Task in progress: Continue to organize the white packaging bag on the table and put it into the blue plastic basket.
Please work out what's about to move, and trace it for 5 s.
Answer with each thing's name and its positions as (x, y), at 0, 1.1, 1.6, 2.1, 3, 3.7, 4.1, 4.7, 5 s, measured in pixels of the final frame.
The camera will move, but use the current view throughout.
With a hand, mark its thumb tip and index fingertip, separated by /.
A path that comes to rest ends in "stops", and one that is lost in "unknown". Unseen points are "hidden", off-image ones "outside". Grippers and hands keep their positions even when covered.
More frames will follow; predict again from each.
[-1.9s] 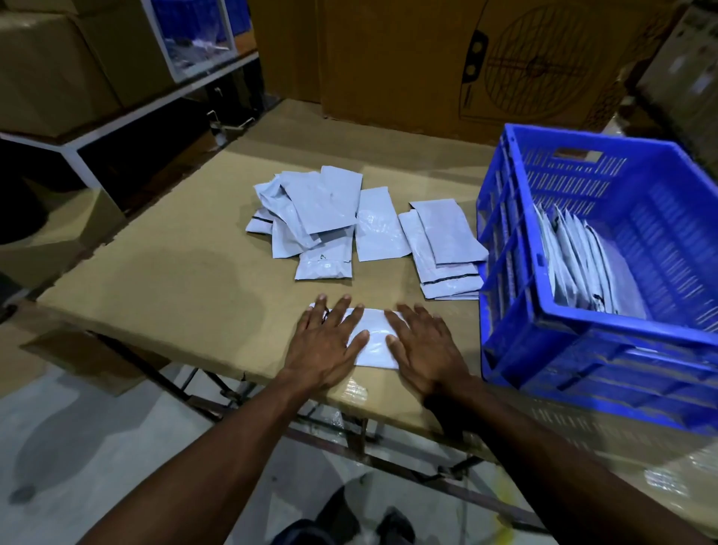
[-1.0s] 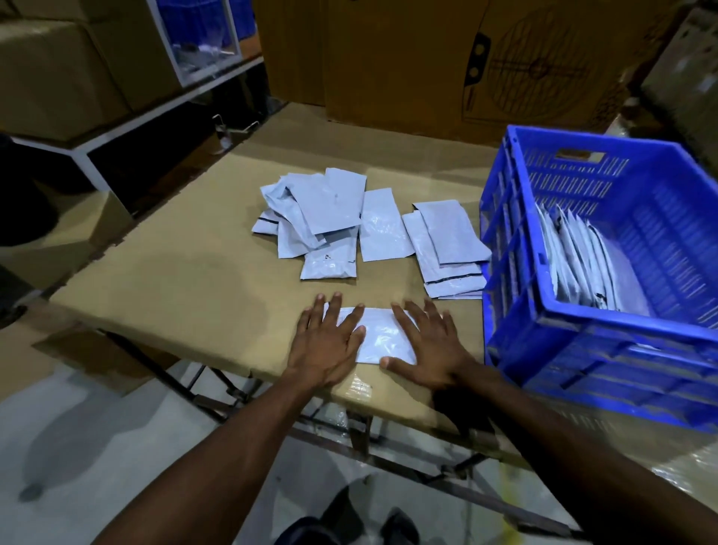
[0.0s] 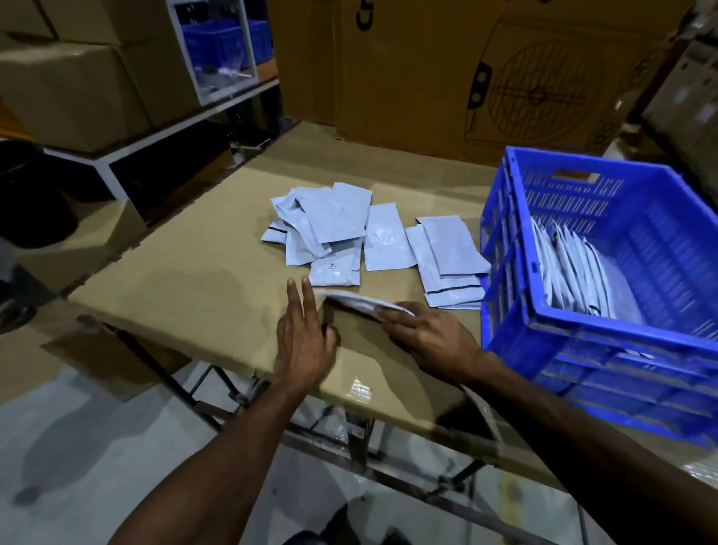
white packaging bag: (366, 303) (375, 339) (384, 340) (372, 337) (383, 340) (382, 337) (374, 321) (416, 198) (520, 143)
left hand: (330, 332)/(304, 282) (372, 336)/(370, 314) (373, 338)/(372, 314) (393, 334)/(389, 317) (372, 339)/(363, 312) (362, 333)/(366, 305) (345, 342)/(355, 315) (379, 321)/(360, 283) (417, 322)/(406, 292)
right hand: (398, 335)/(384, 325) (384, 339)/(379, 318) (405, 328)/(396, 312) (406, 337)/(400, 314) (399, 338)/(408, 317) (411, 367)/(391, 331) (404, 363)/(366, 344) (435, 232)/(413, 210) (541, 153)/(526, 132)

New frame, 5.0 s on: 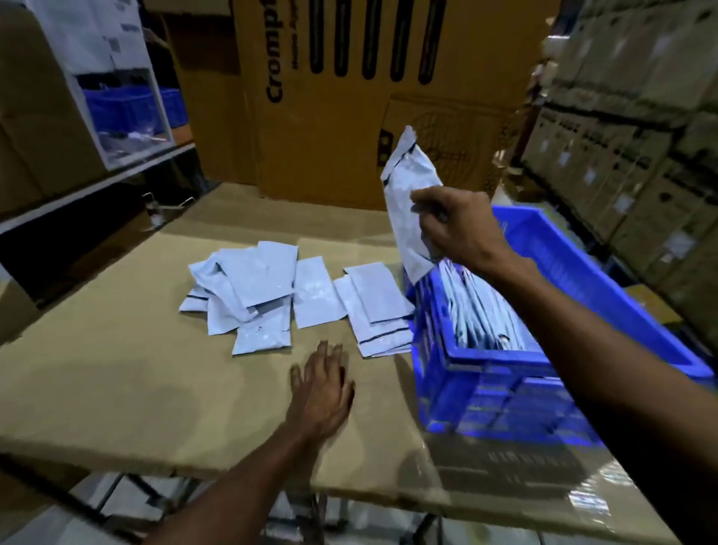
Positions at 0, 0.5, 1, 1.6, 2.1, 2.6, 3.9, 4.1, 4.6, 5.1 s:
white packaging bag: (411, 205) (524, 288) (527, 306) (518, 305) (501, 309) (498, 311) stops
left hand: (350, 377)/(338, 346) (376, 371)/(363, 340) (374, 371)/(360, 345) (372, 373)/(359, 350) stops
right hand: (429, 213)/(414, 195) (534, 304)/(524, 300) (494, 318)/(508, 305) (511, 319)/(499, 288) (478, 300)/(496, 276) (478, 298)/(496, 289) (481, 276)/(500, 271) (491, 277)/(505, 309) (484, 293)/(495, 285) (493, 295)/(496, 277)

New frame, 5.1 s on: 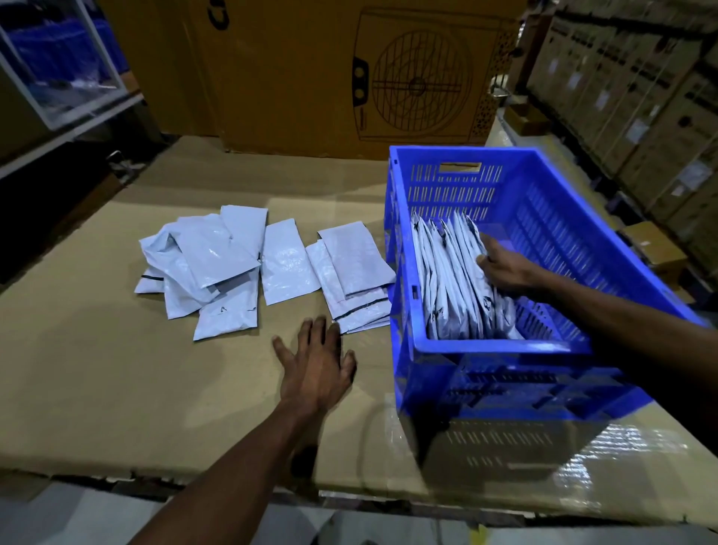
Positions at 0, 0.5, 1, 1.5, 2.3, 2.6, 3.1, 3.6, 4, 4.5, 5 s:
white packaging bag: (357, 257) (357, 257) (357, 257) (357, 257) (357, 257) (357, 257) (350, 255) (242, 298) (248, 382) (244, 395) (254, 393)
left hand: (348, 351)/(335, 327) (346, 350)/(335, 326) (347, 350)/(334, 326) (347, 350)/(334, 326) (277, 369)/(271, 350) (259, 370)/(252, 343) (264, 363)/(254, 328) (256, 356)/(232, 314) (233, 396)/(240, 379) (247, 389)/(255, 362) (241, 395)/(243, 353)
right hand: (481, 258)/(486, 237) (481, 262)/(484, 227) (475, 260)/(483, 233) (464, 253)/(476, 240) (368, 195)/(386, 173) (277, 228)/(294, 215) (346, 295)/(350, 266) (311, 363)/(289, 319) (329, 401)/(284, 382) (257, 388)/(253, 365) (274, 400)/(288, 357)

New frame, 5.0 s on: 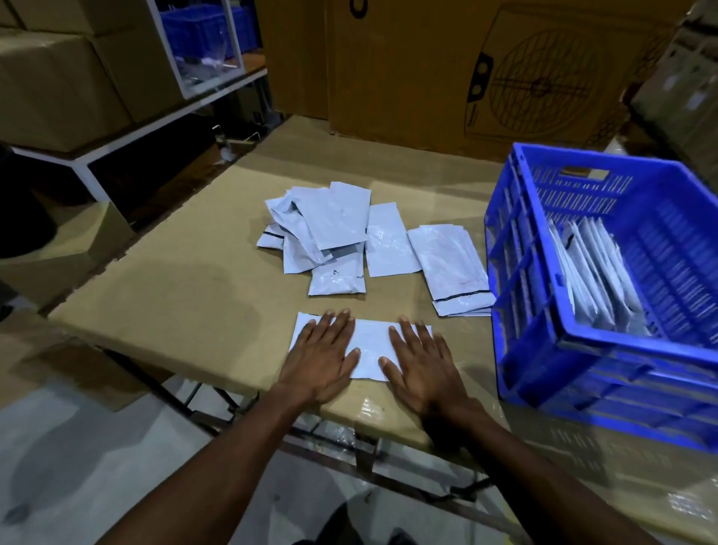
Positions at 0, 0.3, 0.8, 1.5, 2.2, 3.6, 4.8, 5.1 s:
white packaging bag: (369, 348) (370, 348) (362, 348) (361, 348) (360, 327) (386, 361) (390, 341) (402, 289)
left hand: (355, 348)/(352, 314) (340, 348)/(338, 314) (341, 348)/(337, 314) (357, 368)/(342, 317) (329, 355)/(306, 306) (372, 355)/(359, 321) (345, 347)/(348, 316) (356, 343)/(323, 297)
right hand: (386, 359)/(393, 325) (399, 354)/(410, 324) (372, 358)/(372, 326) (392, 374)/(365, 347) (406, 364)/(383, 349) (399, 372)/(407, 330) (392, 372)/(376, 364) (421, 284)/(399, 273)

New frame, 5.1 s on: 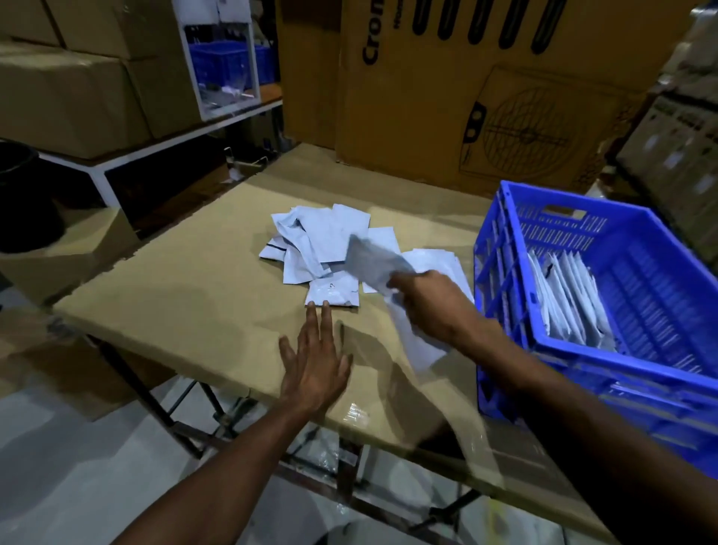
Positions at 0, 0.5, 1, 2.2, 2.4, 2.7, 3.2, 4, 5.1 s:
white packaging bag: (393, 298) (528, 220) (643, 288) hidden hidden hidden hidden hidden hidden
white packaging bag: (440, 267) (440, 267) (440, 267) (440, 267) (440, 267) (445, 280) (433, 282) (368, 344) (373, 353)
left hand: (346, 351)/(318, 304) (402, 354)/(391, 317) (440, 351)/(431, 319) (398, 347)/(392, 326) (373, 339)/(363, 318) (374, 336)/(364, 311) (374, 336)/(366, 308) (370, 369)/(370, 347) (354, 348)/(353, 321)
right hand: (410, 297)/(391, 286) (550, 219)/(524, 194) (644, 283)/(617, 259) (521, 227)/(523, 214) (461, 221)/(463, 209) (404, 284)/(408, 275) (432, 315)/(431, 304) (384, 372)/(375, 350) (388, 356)/(403, 330)

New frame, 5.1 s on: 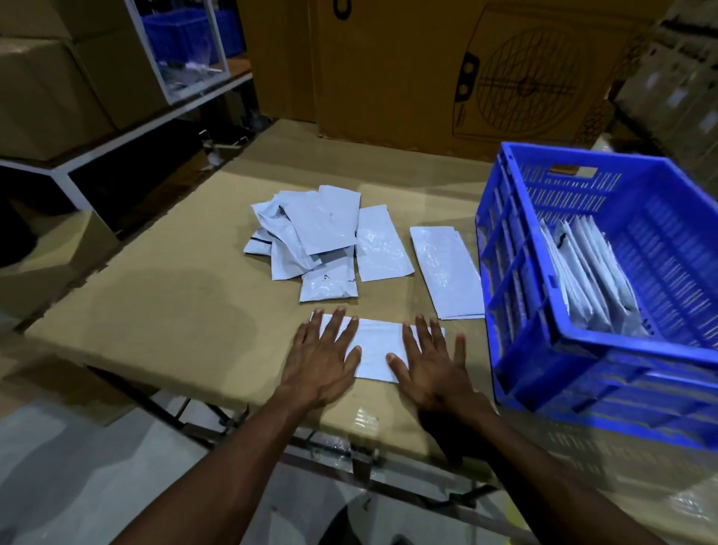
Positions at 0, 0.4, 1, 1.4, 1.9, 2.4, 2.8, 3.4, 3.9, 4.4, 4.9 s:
white packaging bag: (377, 348) (371, 347) (378, 343) (381, 337) (399, 287) (560, 177) (651, 242) (639, 292) hidden hidden hidden
white packaging bag: (448, 271) (448, 271) (448, 271) (448, 271) (448, 271) (448, 271) (448, 271) (461, 266) (444, 291) (406, 318) (376, 325)
white packaging bag: hidden hidden hidden hidden hidden hidden hidden hidden (472, 305) (434, 342) (429, 319)
left hand: (356, 347)/(353, 315) (358, 347)/(354, 316) (362, 347)/(349, 311) (333, 356)/(345, 326) (347, 342)/(326, 299) (414, 350)/(402, 314) (451, 348)/(442, 308) (469, 339)/(462, 299) (438, 346)/(428, 325) (375, 356)/(377, 333) (312, 365)/(328, 352)
right hand: (394, 352)/(408, 320) (377, 350)/(381, 322) (385, 367)/(386, 367) (389, 383)/(373, 376) (413, 301)/(393, 290) (591, 171)/(565, 151) (660, 249)/(630, 226) (634, 280)/(621, 272) (554, 212)/(554, 203) (407, 241)/(409, 227) (412, 350)/(389, 327)

